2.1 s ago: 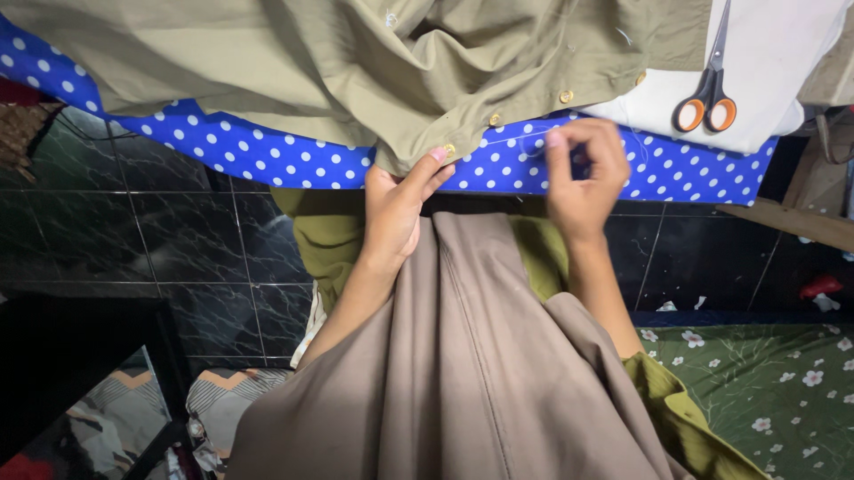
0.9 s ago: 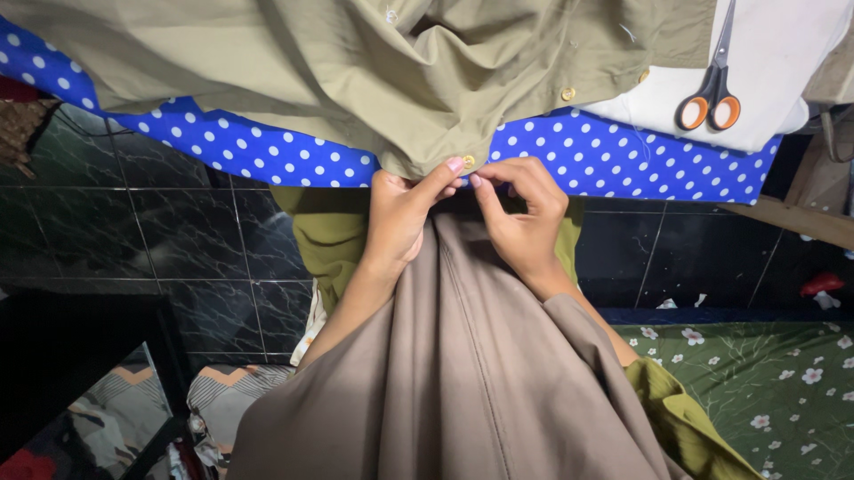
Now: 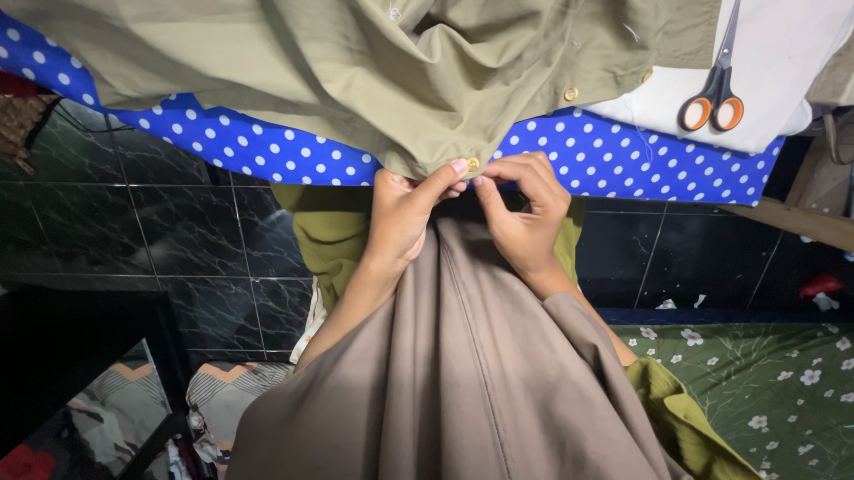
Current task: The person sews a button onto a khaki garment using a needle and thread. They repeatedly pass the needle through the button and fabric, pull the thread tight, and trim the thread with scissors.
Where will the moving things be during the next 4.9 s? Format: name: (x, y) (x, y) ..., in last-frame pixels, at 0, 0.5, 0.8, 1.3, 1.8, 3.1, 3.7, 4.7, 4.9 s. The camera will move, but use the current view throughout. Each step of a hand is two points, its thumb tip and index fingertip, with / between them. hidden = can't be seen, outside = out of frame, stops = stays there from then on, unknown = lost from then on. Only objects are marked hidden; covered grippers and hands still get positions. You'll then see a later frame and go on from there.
khaki shirt: (419, 63) (416, 62) (416, 57) (408, 40) (405, 36) (400, 22) (402, 29) (411, 34) (409, 34)
sewing needle with thread: (475, 175) (477, 170) (472, 162) (508, 142) (656, 113) (572, 123) (494, 153) (486, 149) (490, 140)
left hand: (456, 165)/(458, 161) (457, 168)/(459, 161) (458, 163)/(458, 156) (454, 152)/(452, 143) (450, 147)/(450, 145) (447, 143)/(447, 136) (464, 151)/(465, 139) (478, 150)/(462, 148) (470, 146)/(463, 137)
right hand: (480, 176)/(486, 171) (481, 176)/(502, 165) (478, 165)/(483, 159) (536, 135)/(538, 128) (662, 111)/(665, 101) (577, 123)/(581, 123) (504, 158)/(507, 147) (495, 157)/(495, 147) (508, 161)/(500, 138)

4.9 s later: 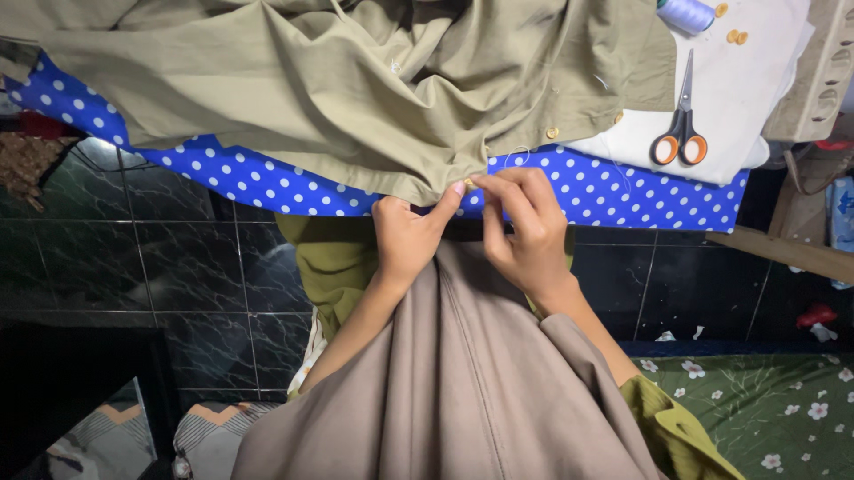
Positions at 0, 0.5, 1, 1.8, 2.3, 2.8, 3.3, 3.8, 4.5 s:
khaki shirt: (403, 91) (402, 95) (406, 93) (403, 98) (407, 99) (405, 101) (411, 103) stops
sewing needle with thread: (474, 180) (468, 191) (474, 201) (621, 150) (478, 170) (542, 168) (583, 156) (474, 205) (467, 203)
left hand: (457, 184)/(451, 176) (456, 187)/(456, 186) (453, 193)/(458, 188) (435, 179)/(439, 171) (438, 181)/(449, 171) (436, 184)/(443, 179) (442, 191)/(445, 187) (450, 195)/(455, 189) (449, 194)/(454, 190)
right hand: (490, 197)/(482, 178) (474, 221)/(473, 218) (472, 197)/(470, 188) (642, 151)/(634, 152) (475, 188)/(486, 166) (547, 167)/(547, 171) (584, 159)/(587, 147) (480, 210)/(483, 203) (470, 207)/(475, 201)

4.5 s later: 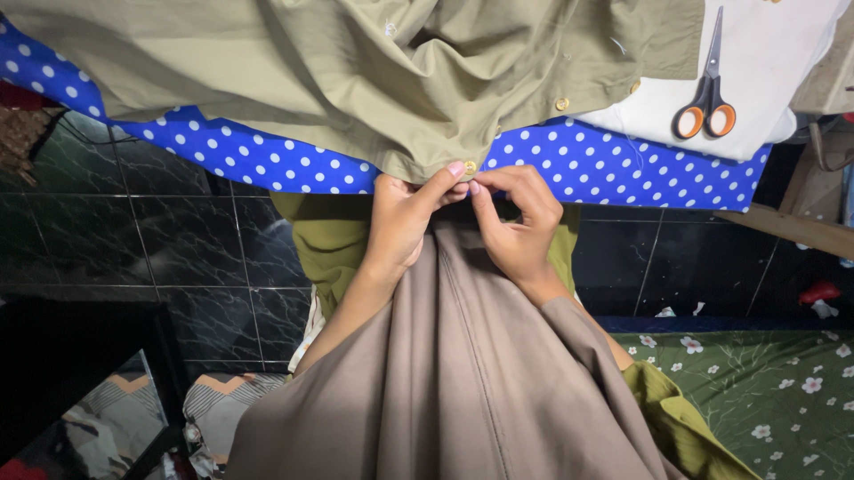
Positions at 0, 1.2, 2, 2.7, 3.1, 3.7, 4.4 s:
sewing needle with thread: (472, 177) (475, 180) (469, 167) (478, 157) (486, 168) (577, 135) (538, 145)
left hand: (454, 168)/(459, 164) (455, 170)/(461, 166) (456, 167)/(460, 161) (455, 164)/(450, 159) (445, 160)/(439, 156) (446, 160)/(445, 159) (450, 161)/(451, 160)
right hand: (476, 182)/(481, 176) (478, 180)/(483, 174) (474, 172)/(481, 167) (479, 175)/(491, 159) (512, 158)/(512, 155) (600, 127)/(620, 125) (543, 147)/(544, 146)

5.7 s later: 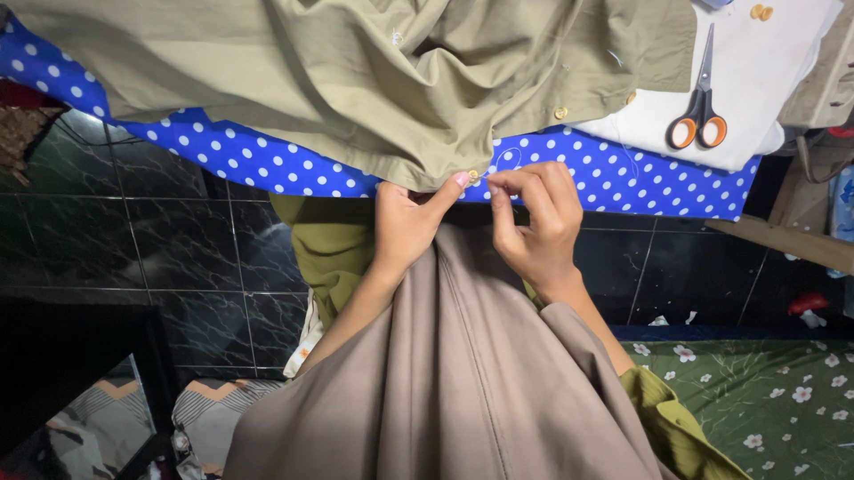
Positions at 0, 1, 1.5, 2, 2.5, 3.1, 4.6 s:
sewing needle with thread: (486, 177) (479, 171) (481, 186) (479, 183) (576, 144) (516, 160) (494, 186)
left hand: (460, 176)/(462, 162) (469, 175)/(467, 163) (457, 179)/(460, 172) (454, 180)/(459, 175) (447, 170)/(450, 156) (442, 165)/(455, 154) (450, 179)/(456, 165)
right hand: (497, 181)/(498, 178) (489, 174)/(498, 172) (489, 180)/(477, 170) (474, 184)/(478, 179) (600, 153)/(592, 149) (523, 167)/(522, 155) (500, 187)/(505, 181)

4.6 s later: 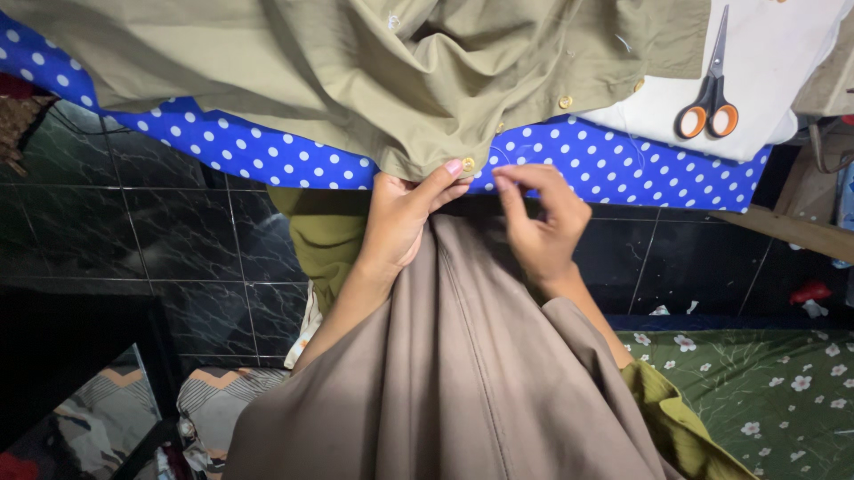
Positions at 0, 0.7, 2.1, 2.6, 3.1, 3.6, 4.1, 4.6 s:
sewing needle with thread: (495, 173) (475, 177) (477, 177) (478, 169) (464, 166) (564, 144) (484, 159) (551, 145)
right hand: (501, 175)/(507, 168) (477, 178)/(481, 174) (481, 182)/(491, 175) (484, 187)/(496, 166) (467, 166)/(470, 160) (584, 133)/(585, 129) (498, 171)/(494, 156) (560, 144)/(564, 147)

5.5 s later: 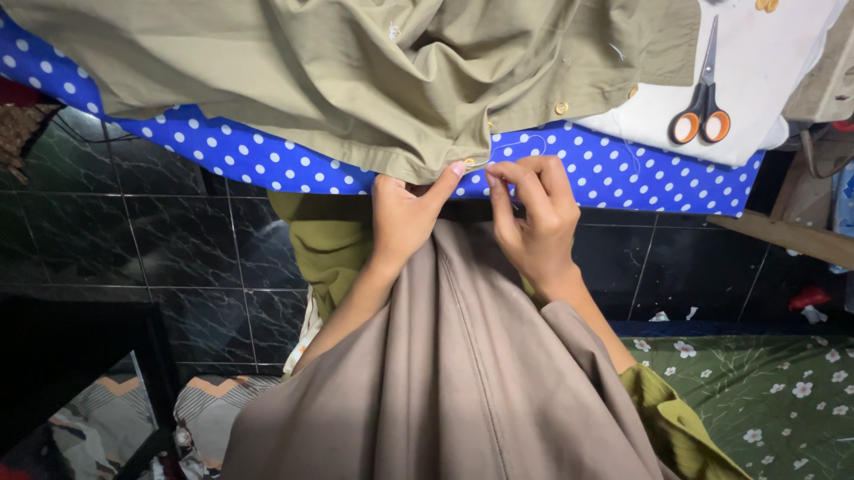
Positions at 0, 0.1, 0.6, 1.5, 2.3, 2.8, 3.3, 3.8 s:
sewing needle with thread: (484, 168) (478, 169) (473, 167) (475, 164) (483, 179) (543, 151) (623, 130) (486, 152)
right hand: (494, 173)/(496, 166) (489, 172)/(493, 165) (484, 173)/(484, 164) (482, 168)/(494, 163) (476, 177)/(480, 175) (563, 155)/(559, 160) (643, 133)/(646, 128) (488, 161)/(493, 148)

